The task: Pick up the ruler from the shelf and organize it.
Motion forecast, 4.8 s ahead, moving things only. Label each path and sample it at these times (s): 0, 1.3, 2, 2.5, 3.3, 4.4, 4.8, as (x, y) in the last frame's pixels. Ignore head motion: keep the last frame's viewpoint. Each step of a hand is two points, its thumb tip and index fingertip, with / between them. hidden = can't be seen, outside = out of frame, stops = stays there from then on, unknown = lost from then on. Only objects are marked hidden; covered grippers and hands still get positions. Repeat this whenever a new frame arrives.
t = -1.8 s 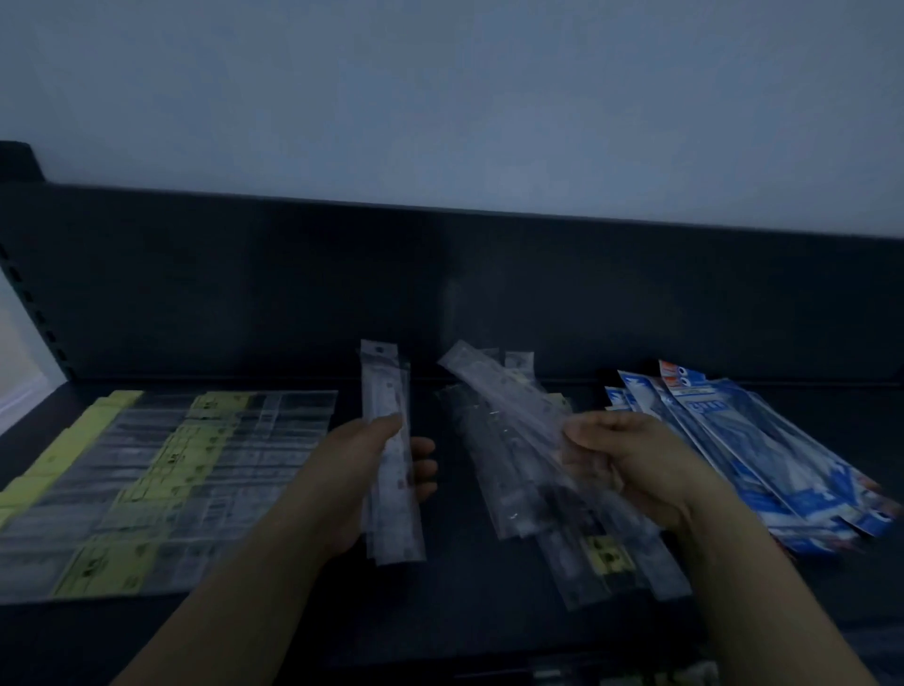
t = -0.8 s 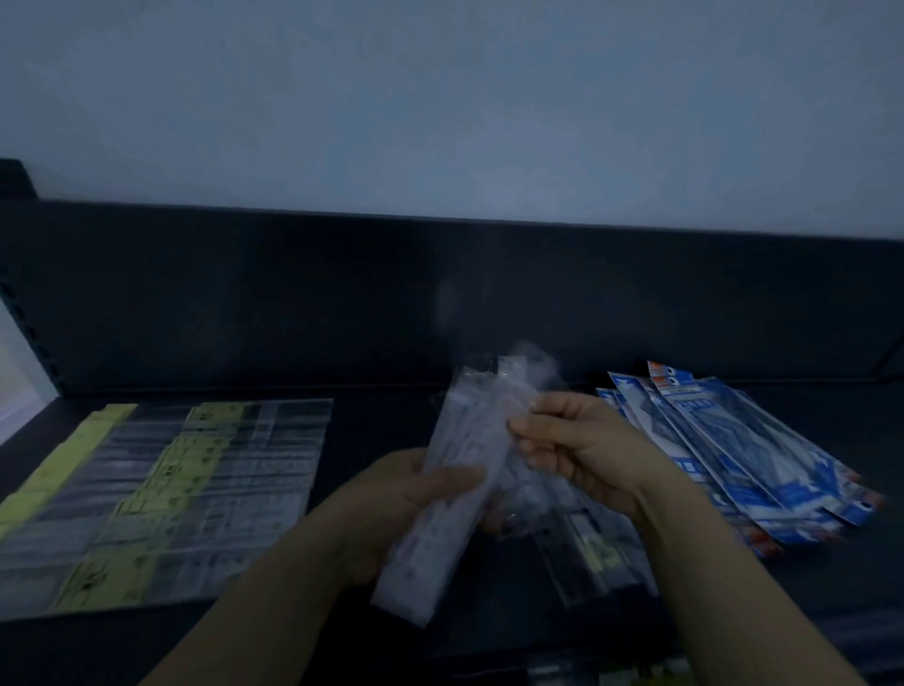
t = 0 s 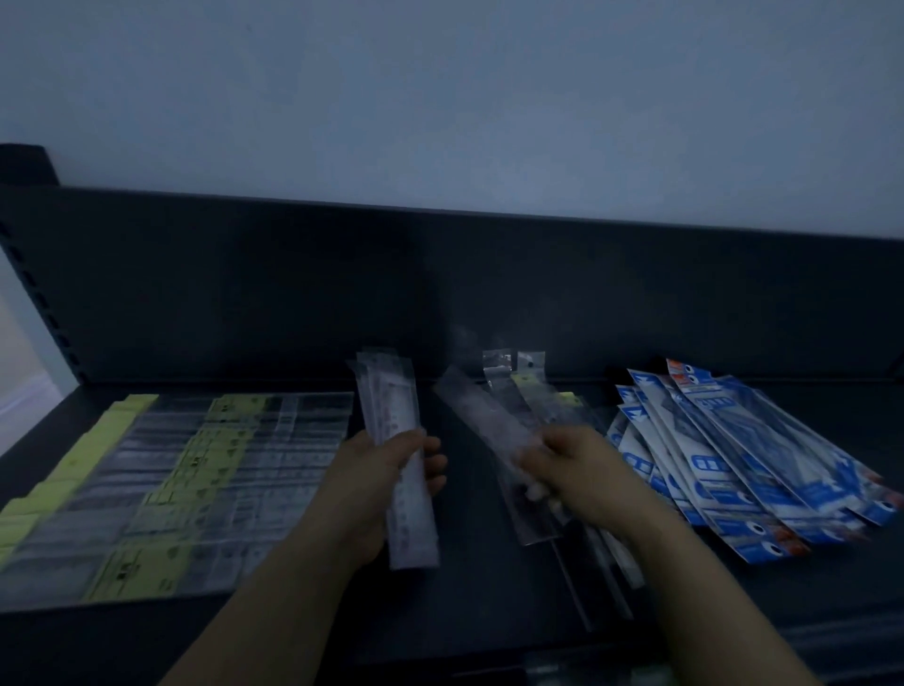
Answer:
bundle of clear packaged rulers: (400, 460) (399, 481) (434, 479) (453, 517) (500, 520) (445, 492) (447, 493)
clear packaged ruler: (523, 502) (498, 442) hidden hidden hidden hidden hidden
loose pile of mixed packaged rulers: (558, 453) (558, 453) (556, 470) (574, 476) (589, 474) (566, 473) (546, 480)
left hand: (427, 429)/(432, 435) (431, 448)/(439, 457) (443, 462)/(466, 461) (457, 493)/(478, 491) (520, 487)/(524, 490) (472, 473)/(477, 470) (480, 486)/(480, 480)
right hand: (515, 452)/(521, 470) (484, 473)/(502, 473) (550, 501)/(576, 487) (556, 546)/(575, 536) (624, 486)/(628, 456) (595, 501)/(576, 479) (592, 502)/(592, 519)

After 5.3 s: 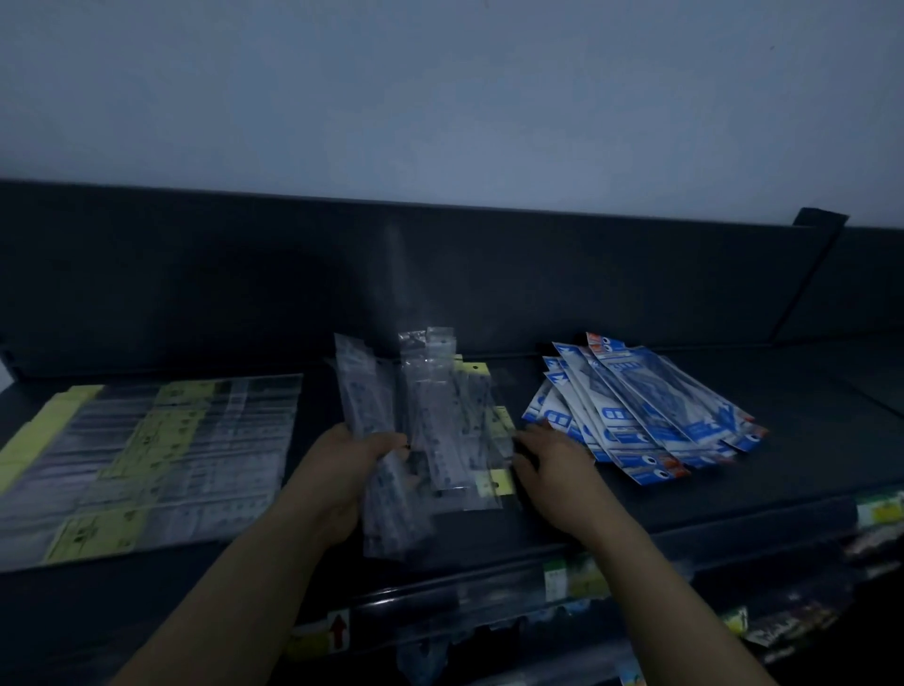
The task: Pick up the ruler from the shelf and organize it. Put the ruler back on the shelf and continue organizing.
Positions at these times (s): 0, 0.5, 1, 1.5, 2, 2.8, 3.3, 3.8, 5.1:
bundle of clear packaged rulers: (379, 446) (390, 412) (532, 395) (582, 354) (563, 414) (514, 358) (526, 385) (534, 391) (547, 395)
loose pile of mixed packaged rulers: (455, 427) (458, 424) (458, 424) (420, 417) (382, 419) (382, 419) (382, 419) (382, 419) (400, 440)
pile of blue set-square packs: (643, 407) (655, 406) (752, 397) (661, 382) stops
left hand: (407, 439)/(410, 439) (417, 402)/(425, 396) (549, 372)/(548, 375) (506, 411)/(496, 389) (556, 404)/(530, 361) (488, 360)/(482, 342) (524, 408)/(503, 365) (548, 433)/(519, 385) (321, 418)/(330, 425)
right hand: (517, 447)/(512, 454) (551, 418)/(533, 398) (611, 385)/(597, 371) (598, 376)/(598, 373) (587, 426)/(564, 397) (538, 358)/(529, 341) (550, 408)/(541, 355) (569, 432)/(564, 375) (432, 412)/(434, 421)

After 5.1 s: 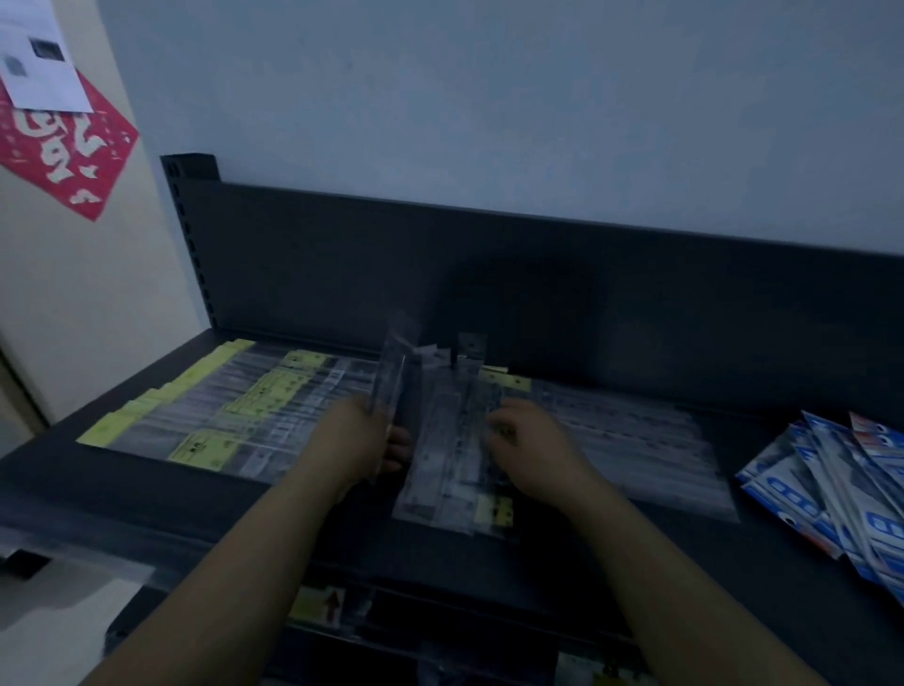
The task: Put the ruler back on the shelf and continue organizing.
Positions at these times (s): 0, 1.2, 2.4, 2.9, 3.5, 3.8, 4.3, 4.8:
bundle of clear packaged rulers: (387, 396) (391, 383) (394, 396) (385, 383) (420, 427) (362, 413) (356, 399) (333, 371)
clear packaged ruler: (473, 417) (478, 381) hidden hidden hidden hidden hidden hidden
clear packaged ruler: hidden hidden (437, 406) (458, 372) (418, 404) hidden hidden hidden
clear packaged ruler: hidden hidden hidden hidden hidden (493, 424) (490, 403) (372, 380)
left hand: (383, 407)/(391, 415) (396, 383)/(413, 406) (396, 421)/(415, 407) (402, 418)/(415, 397) (436, 436)/(442, 411) (391, 421)/(402, 403) (376, 396)/(392, 394) (367, 374)/(378, 383)
right hand: (491, 430)/(496, 441) (495, 390)/(493, 421) (442, 420)/(450, 421) (466, 397)/(463, 383) (468, 425)/(471, 414) (496, 423)/(517, 435) (485, 404)/(497, 407) (393, 400)/(391, 403)

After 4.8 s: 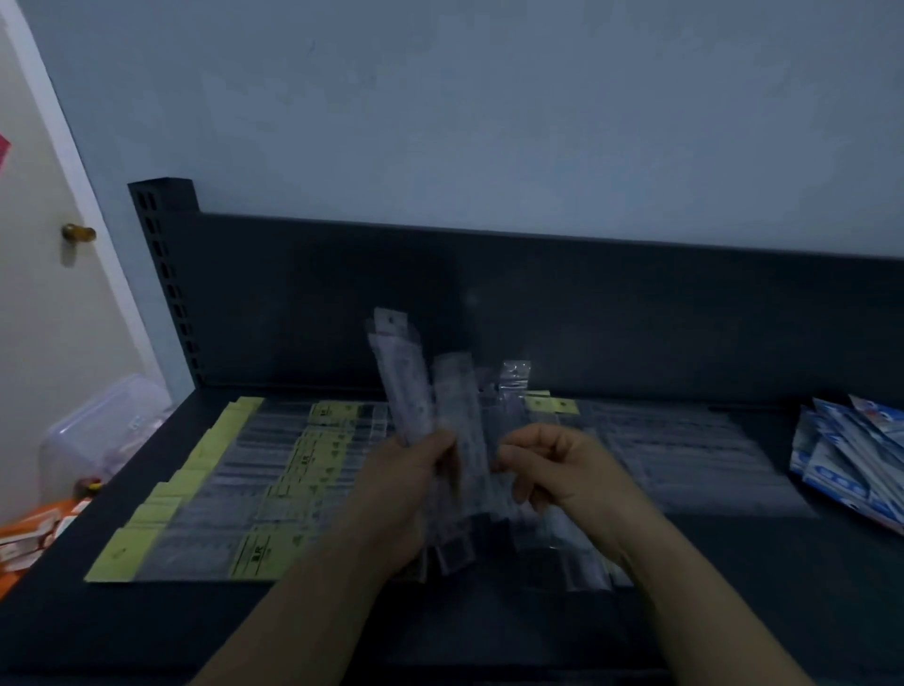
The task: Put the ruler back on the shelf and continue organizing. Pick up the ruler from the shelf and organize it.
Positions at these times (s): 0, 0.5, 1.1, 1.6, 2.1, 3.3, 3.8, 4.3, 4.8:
bundle of clear packaged rulers: (415, 431) (347, 449) (348, 431) (411, 447) (424, 467) (377, 453) (412, 426) (557, 517) (642, 587)
clear packaged ruler: (463, 436) (389, 432) (404, 437) hidden hidden hidden hidden hidden hidden
clear packaged ruler: hidden (477, 441) (501, 460) (472, 442) (464, 453) (462, 417) hidden hidden hidden
left hand: (459, 429)/(468, 437) (397, 437)/(419, 432) (412, 441)/(411, 376) (454, 431)/(468, 415) (442, 414)/(474, 434) (412, 407)/(428, 428) (439, 401)/(460, 396) (510, 508)/(456, 386) (557, 583)/(545, 556)
right hand: (497, 455)/(498, 459) (469, 468)/(502, 465) (490, 467)/(515, 463) (459, 438)/(447, 439) (451, 432)/(435, 405) (478, 426)/(494, 452) (448, 467)/(441, 468) (637, 531)/(615, 513) (651, 574)/(637, 546)

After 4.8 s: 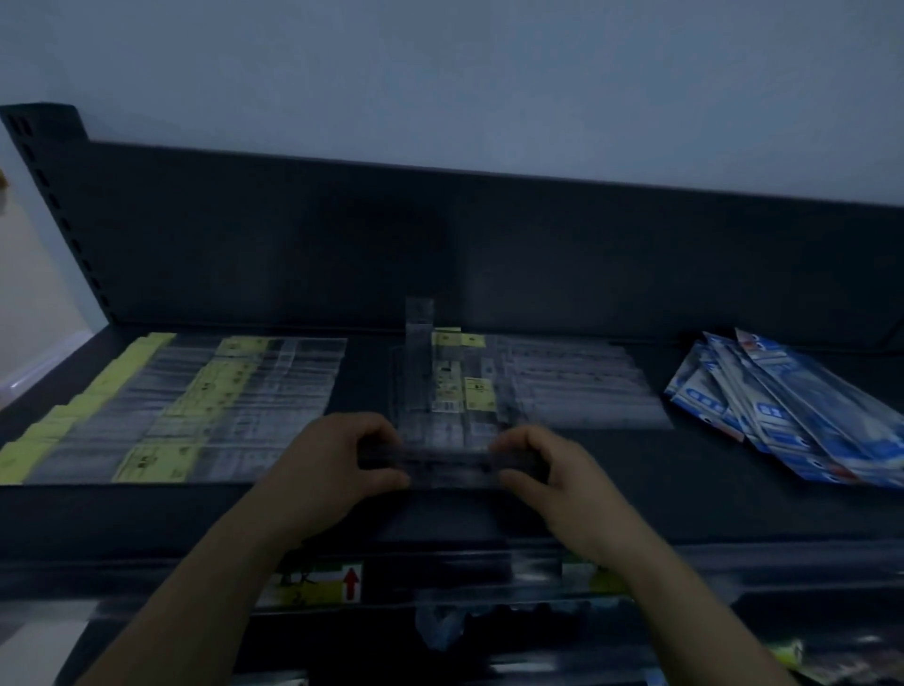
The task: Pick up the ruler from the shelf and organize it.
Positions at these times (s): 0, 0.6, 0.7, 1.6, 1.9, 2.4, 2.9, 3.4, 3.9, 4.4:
loose pile of mixed packaged rulers: (449, 396) (449, 396) (449, 396) (449, 396) (449, 396) (449, 396) (449, 396) (443, 401) (426, 402) (426, 402)
bundle of clear packaged rulers: (449, 464) (635, 414) (628, 417) (656, 448) (629, 453) (639, 457) (604, 448) stops
clear packaged ruler: (418, 361) (418, 361) (418, 361) (418, 361) (418, 361) (418, 361) (418, 361) (415, 359) (411, 332) (312, 310)
clear packaged ruler: hidden hidden hidden hidden hidden hidden hidden (390, 438) (390, 438) (367, 408)
left hand: (416, 478)/(404, 455) (578, 408)/(570, 386) (573, 412)/(565, 381) (585, 440)/(556, 400) (582, 411)/(535, 365) (586, 416)/(544, 371) (437, 381)/(415, 379) (422, 371)/(384, 355) (395, 357)/(377, 375) (292, 337)/(305, 340)
right hand: (498, 469)/(488, 447) (667, 415)/(649, 398) (656, 420)/(639, 395) (692, 454)/(664, 405) (636, 401)/(636, 367) (634, 412)/(636, 372) (569, 394)/(562, 373) (455, 400)/(449, 384) (460, 399)/(448, 374) (365, 399)/(395, 335)

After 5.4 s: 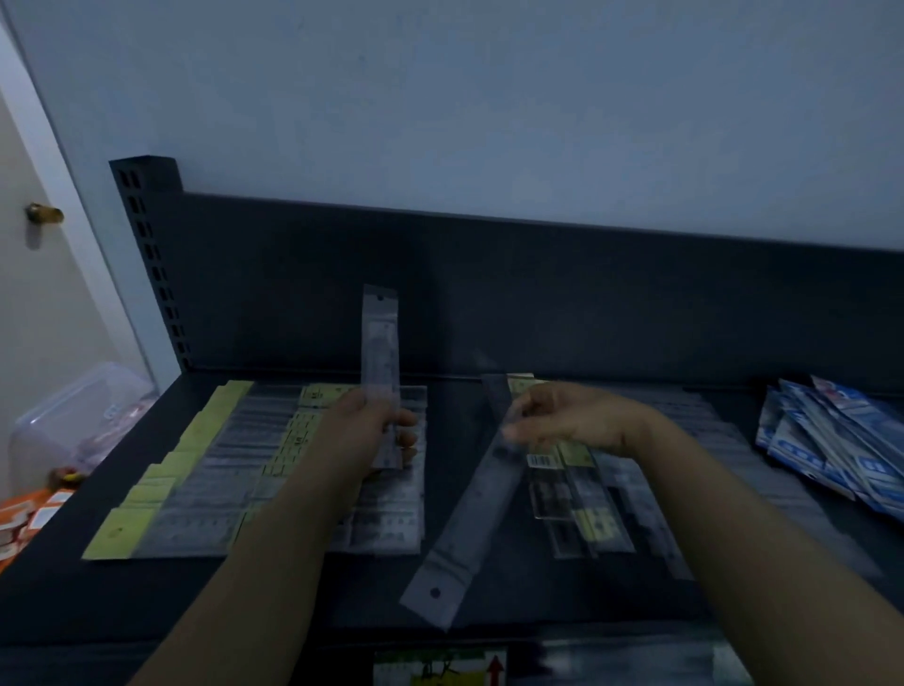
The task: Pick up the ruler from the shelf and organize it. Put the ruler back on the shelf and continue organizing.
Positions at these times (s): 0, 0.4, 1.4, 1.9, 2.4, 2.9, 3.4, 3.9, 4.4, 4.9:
loose pile of mixed packaged rulers: (565, 478) (565, 478) (565, 478) (565, 478) (565, 478) (540, 463) (539, 460) (552, 472) stops
clear packaged ruler: (380, 375) (392, 380) (407, 391) (424, 405) (417, 417) (391, 426) stops
clear packaged ruler: (473, 521) (536, 361) (479, 407) (503, 366) hidden hidden hidden hidden hidden hidden
clear packaged ruler: hidden hidden hidden hidden hidden (500, 449) (496, 450) (484, 468) (471, 438) (468, 438)
left hand: (391, 409)/(402, 411) (409, 405)/(423, 389) (437, 373)/(457, 373) (430, 385)/(444, 380) (419, 401)/(435, 388) (393, 408)/(418, 406) stops
right hand: (502, 438)/(508, 437) (582, 388)/(578, 380) (508, 448)/(510, 448) (537, 393)/(514, 388) (520, 428)/(487, 415) (528, 460)/(514, 444) (524, 461)/(491, 439) (497, 462)/(511, 440) (473, 483)/(514, 464) (493, 479)/(514, 465)

